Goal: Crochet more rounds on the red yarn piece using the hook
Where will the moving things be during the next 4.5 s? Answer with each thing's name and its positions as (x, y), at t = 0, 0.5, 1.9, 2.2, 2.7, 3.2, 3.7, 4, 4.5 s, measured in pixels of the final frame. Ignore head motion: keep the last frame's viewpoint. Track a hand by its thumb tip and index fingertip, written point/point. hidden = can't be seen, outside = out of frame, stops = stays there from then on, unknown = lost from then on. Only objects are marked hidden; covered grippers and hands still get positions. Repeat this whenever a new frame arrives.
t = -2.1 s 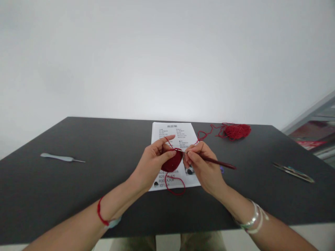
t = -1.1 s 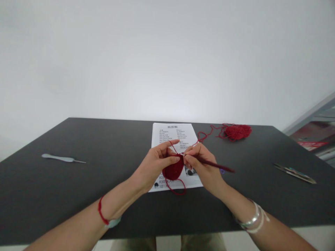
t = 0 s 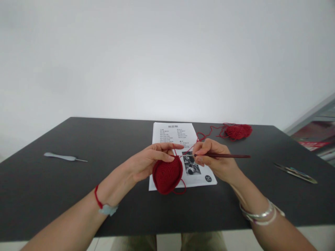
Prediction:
red crocheted piece: (167, 175) (168, 178) (176, 164) (178, 167) (177, 162) (176, 160) (175, 161) (177, 162) (177, 167)
crochet hook with dark red handle: (217, 155) (212, 154) (215, 170) (209, 176) (212, 161) (215, 163) (216, 166) (215, 154) (212, 164)
left hand: (176, 161)/(182, 148) (177, 165)/(184, 155) (183, 153)/(181, 141) (187, 156)/(185, 143) (185, 152)/(183, 138) (181, 149)/(181, 135) (180, 150)/(181, 137) (182, 151)/(182, 136) (187, 155)/(184, 137)
right hand: (194, 159)/(201, 159) (198, 156)/(205, 157) (192, 158)/(195, 163) (188, 161)/(189, 166) (190, 153)/(193, 156) (193, 157)/(195, 159) (194, 156)/(199, 160) (196, 149)/(202, 155) (189, 155)/(193, 158)

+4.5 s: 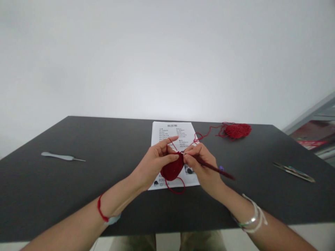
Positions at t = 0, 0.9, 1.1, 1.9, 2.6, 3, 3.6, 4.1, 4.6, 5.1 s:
red crocheted piece: (172, 167) (164, 171) (161, 174) (169, 167) (169, 164) (171, 164) (173, 166) (170, 160) (170, 162) (171, 165)
crochet hook with dark red handle: (206, 165) (210, 154) (208, 154) (202, 151) (210, 168) (205, 176) (201, 175) (206, 175) (205, 177) (201, 151)
left hand: (182, 156)/(179, 138) (172, 157)/(177, 143) (170, 161)/(177, 148) (179, 158)/(180, 145) (177, 153)/(177, 141) (179, 153)/(177, 141) (181, 152)/(178, 140) (176, 150)/(176, 136) (174, 150)/(178, 139) (179, 153)/(178, 139)
right hand: (185, 156)/(188, 158) (188, 154)/(193, 154) (189, 157)/(195, 156) (188, 148)/(192, 152) (187, 157)/(191, 162) (184, 161)/(185, 165) (182, 159)/(182, 164) (185, 162)/(187, 166) (186, 162)/(188, 169) (188, 147)/(195, 154)

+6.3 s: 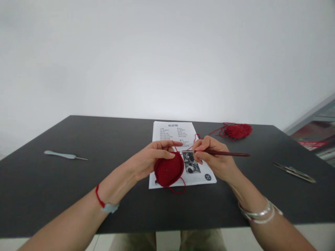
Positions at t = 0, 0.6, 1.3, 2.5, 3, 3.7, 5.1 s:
red crocheted piece: (169, 169) (169, 174) (174, 164) (177, 168) (176, 158) (174, 160) (176, 168)
crochet hook with dark red handle: (216, 153) (210, 152) (213, 151) (204, 178) (209, 154) (215, 170) (205, 151)
left hand: (177, 158)/(182, 145) (179, 163)/(185, 153) (182, 153)/(183, 142) (187, 154)/(185, 143) (182, 149)/(181, 134) (180, 149)/(181, 135) (187, 155)/(185, 142)
right hand: (194, 155)/(201, 154) (199, 154)/(204, 155) (196, 148)/(202, 153) (186, 162)/(184, 168) (193, 148)/(197, 152) (192, 159)/(194, 163) (195, 147)/(199, 153)

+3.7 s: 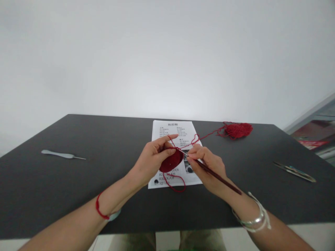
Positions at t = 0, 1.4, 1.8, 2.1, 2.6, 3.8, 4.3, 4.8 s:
red crocheted piece: (171, 161) (172, 169) (174, 171) (175, 169) (168, 168) (173, 167) stops
crochet hook with dark red handle: (211, 172) (202, 152) (208, 157) (201, 178) (213, 154) (206, 151) (206, 151) (215, 158)
left hand: (177, 150)/(178, 136) (183, 156)/(182, 142) (185, 157)/(182, 139) (185, 155)/(185, 141) (177, 156)/(180, 142) (181, 157)/(183, 143) (181, 153)/(181, 141) (179, 152)/(180, 141)
right hand: (189, 160)/(191, 165) (191, 148)/(196, 154) (187, 153)/(190, 156) (184, 162)/(183, 165) (192, 152)/(196, 153) (190, 148)/(195, 151) (192, 150)/(195, 152) (192, 152)/(199, 156)

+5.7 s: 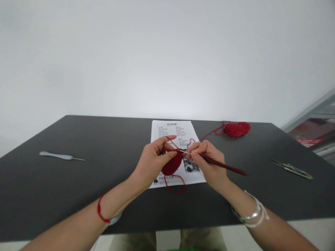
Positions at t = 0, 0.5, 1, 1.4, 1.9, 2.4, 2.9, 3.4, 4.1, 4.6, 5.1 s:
red crocheted piece: (172, 163) (175, 170) (171, 160) (170, 160) (172, 164) (174, 169) (163, 168) (159, 176) (169, 165) (171, 163) (174, 169)
crochet hook with dark red handle: (214, 162) (201, 177) (210, 153) (210, 160) (202, 150) (200, 177) (209, 150) (207, 154) (211, 154) (209, 171) (199, 178)
left hand: (180, 152)/(177, 138) (184, 156)/(184, 143) (176, 148)/(176, 132) (175, 148)/(178, 134) (179, 152)/(178, 134) (182, 154)/(182, 140) (171, 156)/(177, 141) (171, 163)/(179, 150) (178, 153)/(178, 139) (177, 151)/(177, 138) (184, 156)/(182, 143)
right hand: (190, 154)/(194, 160) (183, 164)/(180, 169) (190, 149)/(193, 154) (189, 152)/(192, 157) (190, 147)/(195, 152) (185, 160)/(183, 164) (189, 152)/(194, 151) (194, 157)/(198, 156) (191, 150)/(197, 154) (188, 157)/(190, 163) (181, 162)/(179, 169)

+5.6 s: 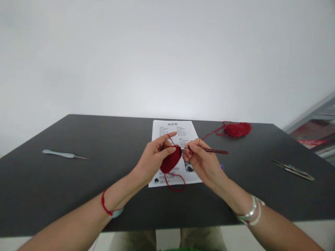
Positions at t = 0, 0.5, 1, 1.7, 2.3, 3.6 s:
red crocheted piece: (171, 160) (169, 159) (174, 167) (166, 168) (160, 181) (172, 162)
crochet hook with dark red handle: (204, 150) (210, 157) (202, 167) (210, 151) (208, 155) (211, 166)
left hand: (177, 147)/(177, 133) (175, 149)/(178, 136) (184, 153)/(180, 136) (174, 155)/(178, 140) (174, 168)/(184, 157) (180, 151)/(178, 139)
right hand: (190, 144)/(193, 151) (188, 150)/(193, 153) (183, 155)/(185, 158) (190, 152)/(194, 151) (196, 160)/(200, 159) (188, 155)/(191, 161)

